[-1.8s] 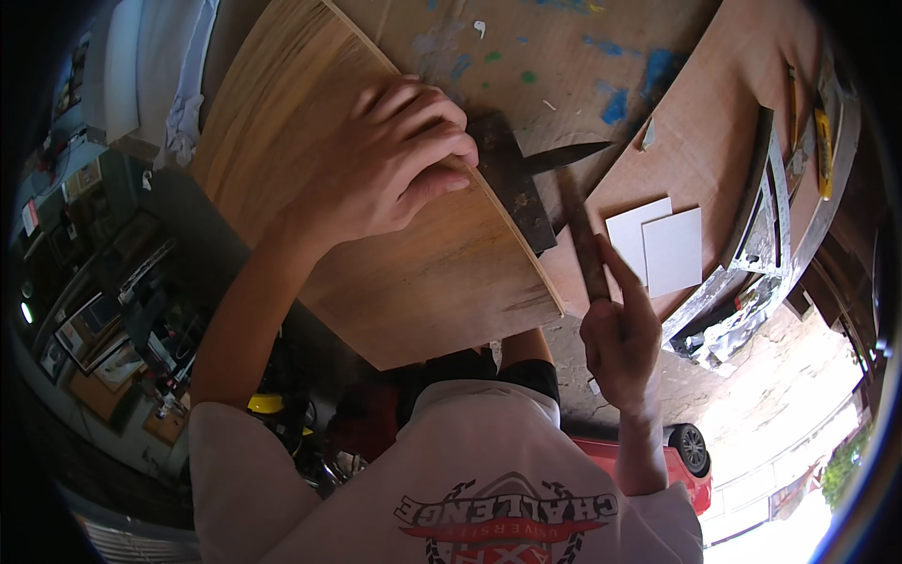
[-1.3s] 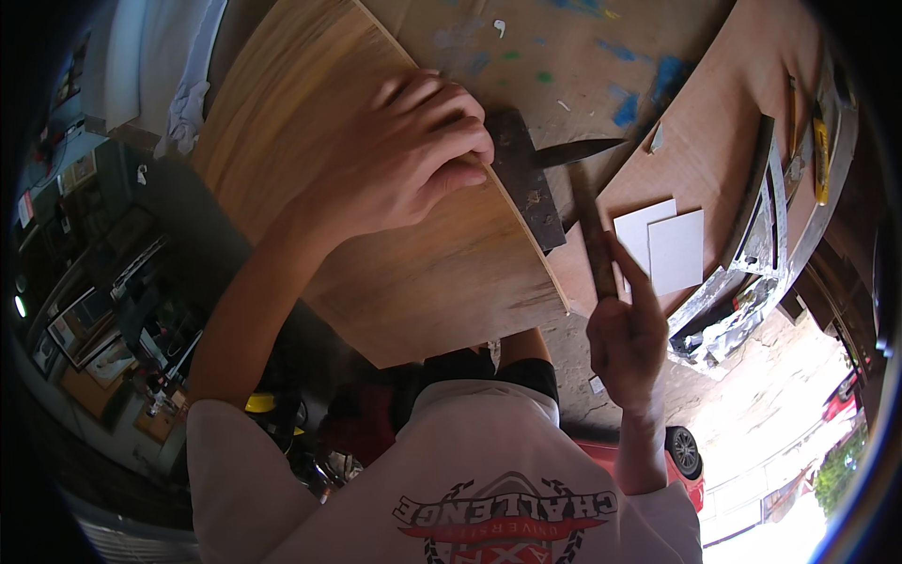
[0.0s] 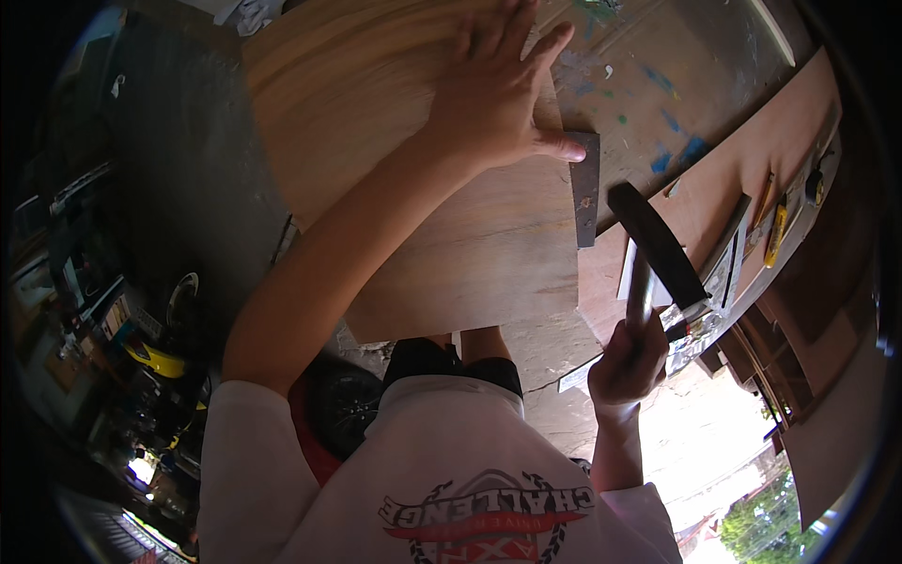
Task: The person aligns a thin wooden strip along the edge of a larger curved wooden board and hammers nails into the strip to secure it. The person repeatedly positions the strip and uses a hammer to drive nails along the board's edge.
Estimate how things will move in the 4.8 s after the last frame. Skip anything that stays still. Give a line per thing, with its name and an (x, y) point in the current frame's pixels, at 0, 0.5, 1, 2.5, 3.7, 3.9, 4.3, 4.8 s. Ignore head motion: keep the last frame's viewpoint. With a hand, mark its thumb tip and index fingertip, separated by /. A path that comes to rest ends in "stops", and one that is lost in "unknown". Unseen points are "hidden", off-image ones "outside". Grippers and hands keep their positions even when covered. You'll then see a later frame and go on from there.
wooden board with frame: (423, 148) (415, 144) (415, 152) (422, 135) (387, 120) (347, 125) (269, 118) (79, 146)
wooden-handled hammer: (641, 282) (639, 297) (676, 282) (692, 147) stops
left hand: (573, 151)/(561, 23) (577, 146)/(570, 26) (584, 152)/(572, 22) (541, 135)/(471, 12) (242, 147)/(247, 146) (210, 194)/(224, 182) (174, 175)/(199, 163) (128, 100)/(184, 99)
right hand: (616, 324)/(638, 306) (623, 328)/(637, 304) (642, 324)/(650, 308) (590, 264)/(608, 246) (527, 300)/(539, 266) (611, 152)/(635, 116) unknown

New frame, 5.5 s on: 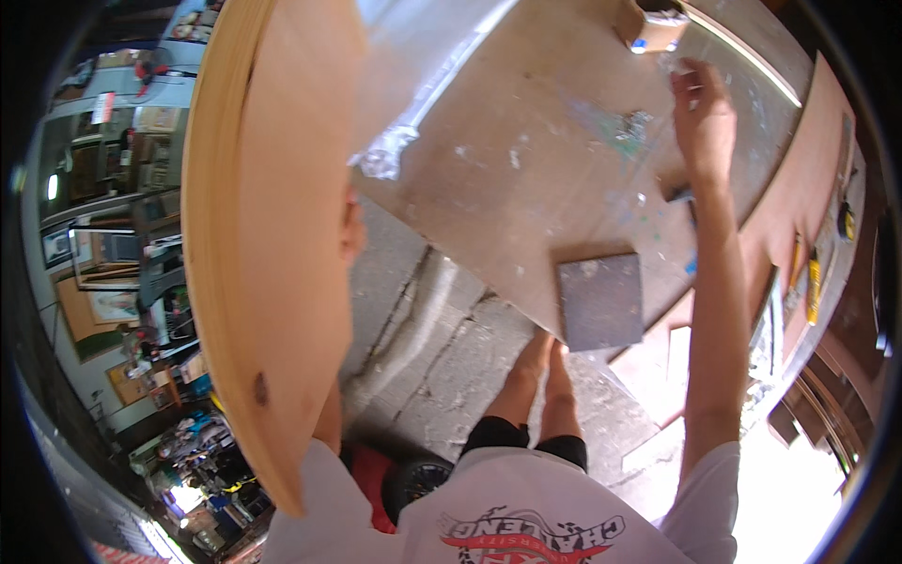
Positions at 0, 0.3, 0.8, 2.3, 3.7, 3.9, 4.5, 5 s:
wooden board with frame: (275, 226) (410, 225) (273, 223) (495, 192) (496, 189) (505, 188) (519, 212) (516, 210)
small metal nail: hidden hidden hidden (685, 267) (664, 130) (686, 155) (609, 380) hidden
left hand: (320, 186)/(358, 197) (330, 177)/(351, 177) (330, 159)/(367, 167) (379, 177)/(387, 179) (382, 210)/(378, 216) (389, 211)/(380, 212) (603, 392)/(607, 381) (401, 287)/(398, 281)
right hand: (666, 76)/(684, 61) (621, 143)/(618, 135) (602, 134)/(600, 127) (688, 276)/(706, 256) (673, 130)/(672, 124) (695, 156)/(695, 151) (618, 392)/(618, 378) (608, 337)/(623, 308)

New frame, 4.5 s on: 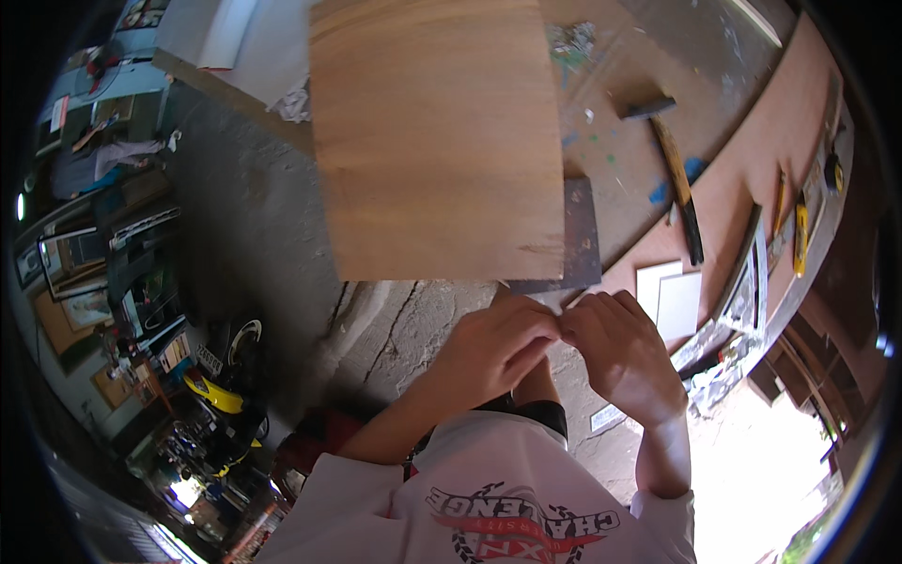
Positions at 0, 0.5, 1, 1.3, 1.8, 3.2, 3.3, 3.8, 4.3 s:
wooden board with frame: (437, 134) (435, 132) (442, 138) (450, 141) (448, 162) (456, 189) stops
wooden-handled hammer: (678, 176) (678, 176) (678, 176) (678, 176) (678, 176) (674, 253) (662, 268) (637, 290) (622, 289)
small metal nail: (560, 329) hidden hidden hidden hidden (557, 225) (559, 226) (566, 228) (570, 234)
left hand: (554, 342)/(557, 329) (324, 234)/(323, 229) (363, 236)/(364, 233) (354, 234)/(352, 231) (364, 247)/(358, 243) (552, 222)/(551, 223) (553, 224)/(553, 223) (556, 230)/(556, 228) (562, 238)/(561, 233)
right hand: (572, 342)/(571, 326) (559, 277)/(576, 243) (574, 276)/(580, 258) (557, 276)/(573, 260) (583, 280)/(600, 265) (663, 307)/(662, 288) (652, 321)/(653, 299) (637, 335)/(642, 311) (630, 334)/(636, 309)

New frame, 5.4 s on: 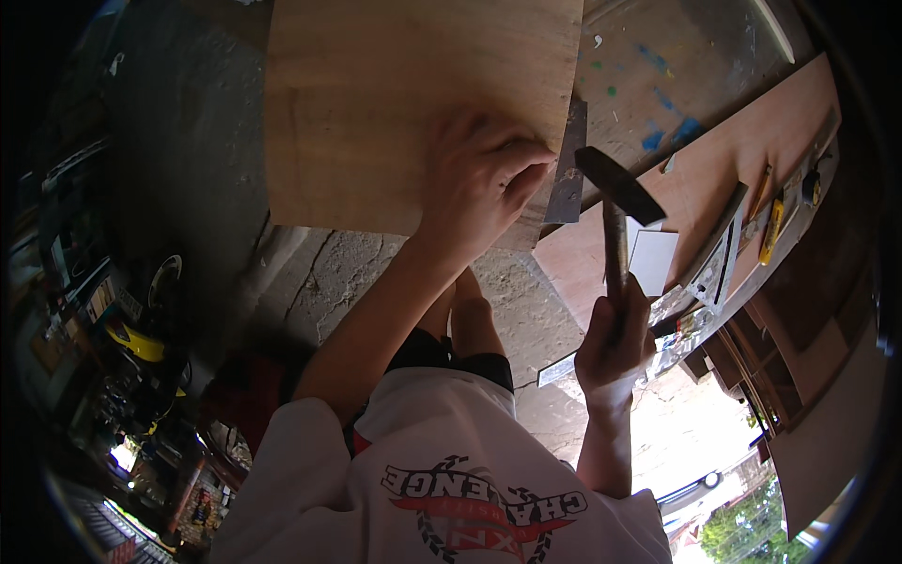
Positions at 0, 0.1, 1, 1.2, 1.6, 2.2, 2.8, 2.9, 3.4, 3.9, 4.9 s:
wooden board with frame: (420, 92) (420, 92) (420, 92) (420, 92) (423, 82) (401, 75) stops
wooden-handled hammer: (616, 254) (610, 251) (619, 242) (624, 252) (560, 264) (549, 268) (548, 303) (540, 300) (555, 302) (549, 299) (560, 297)
left hand: (543, 165)/(545, 158) (543, 164)/(545, 157) (544, 154)/(550, 146) (532, 138)/(552, 115) (539, 99)/(568, 92) (425, 225)/(476, 191) (476, 218)/(534, 204) (481, 218)/(532, 202) (488, 222)/(530, 201) stops
right hand: (606, 297)/(623, 268) (600, 293)/(617, 262) (603, 290)/(622, 262) (595, 303)/(597, 277) (554, 308)/(548, 275) (537, 320)/(545, 278) (529, 350)/(539, 310) (527, 351)/(539, 310) (530, 349)/(545, 311) (529, 351)/(543, 310) (528, 340)/(538, 309)

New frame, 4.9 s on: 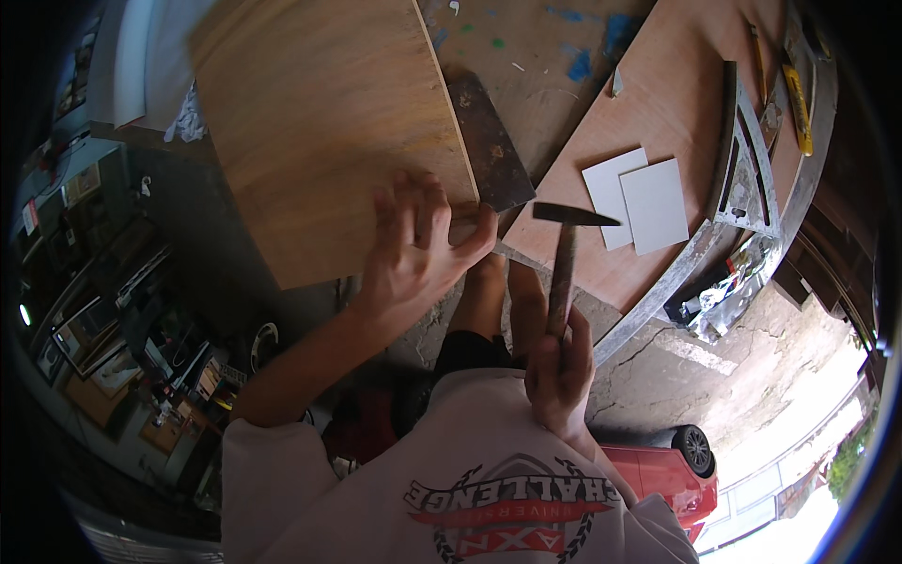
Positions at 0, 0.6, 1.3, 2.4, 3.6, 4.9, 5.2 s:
wooden board with frame: (338, 134) (340, 130) (337, 116) (358, 145) (376, 128) (375, 113) (341, 98)
wooden-handled hammer: (562, 285) (531, 206) (540, 214) (584, 245) (612, 201) (640, 46) outside
left hand: (467, 234)/(481, 201) (447, 234)/(448, 211) (463, 243)/(472, 202) (483, 248)/(478, 227) (517, 242)/(488, 220) (497, 269)/(497, 229) (270, 191)/(246, 177)
right hand: (542, 338)/(551, 302) (471, 245)/(501, 222) (482, 234)/(496, 225) (567, 277)/(575, 248) (597, 254)/(608, 231) (653, 102)/(661, 72) outside

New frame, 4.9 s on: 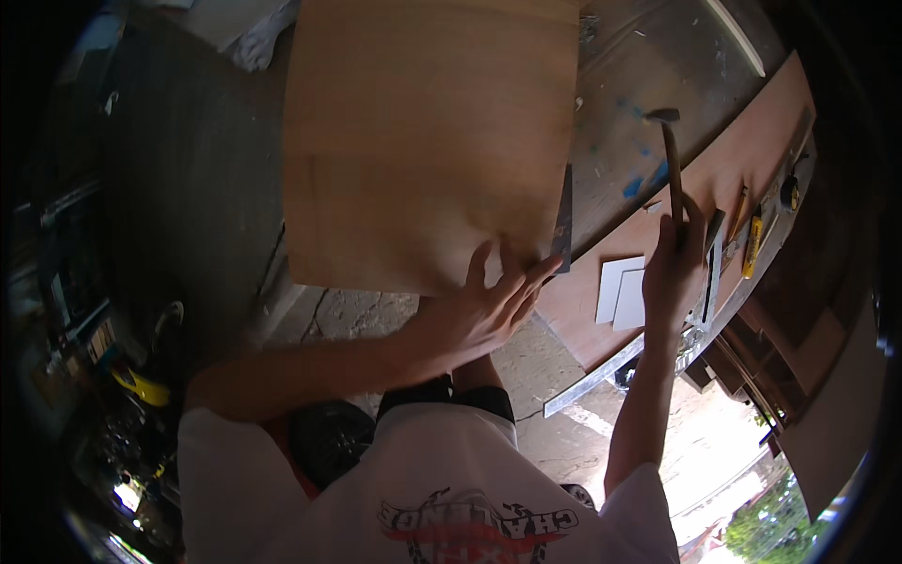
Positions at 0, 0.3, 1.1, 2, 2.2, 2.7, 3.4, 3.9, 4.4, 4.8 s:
wooden board with frame: (430, 134) (430, 110) (380, 108) (388, 116) stops
wooden-handled hammer: (675, 183) (666, 124) (673, 135) (673, 135) (673, 135) (673, 135) (678, 164) (691, 229) (600, 308) (589, 306)
small metal nail: hidden hidden hidden hidden hidden (548, 323) (536, 231) (536, 230) (543, 233) (547, 233)
left hand: (508, 315)/(520, 281) (319, 167)/(293, 137) (235, 183)/(247, 183) (222, 173)/(221, 167) (358, 178)/(346, 157) (539, 330)/(552, 312) (524, 227)/(531, 224) (527, 229)/(528, 226) (532, 234)/(536, 231) (535, 237)/(538, 235)
right hand: (667, 224)/(679, 204) (662, 137)/(666, 121) (599, 56)/(595, 54) (580, 47)/(589, 29) (629, 79)/(632, 69) (541, 332)/(558, 319) (669, 163)/(686, 158) (662, 269)/(666, 257) (583, 353)/(588, 338) (580, 348)/(587, 334)

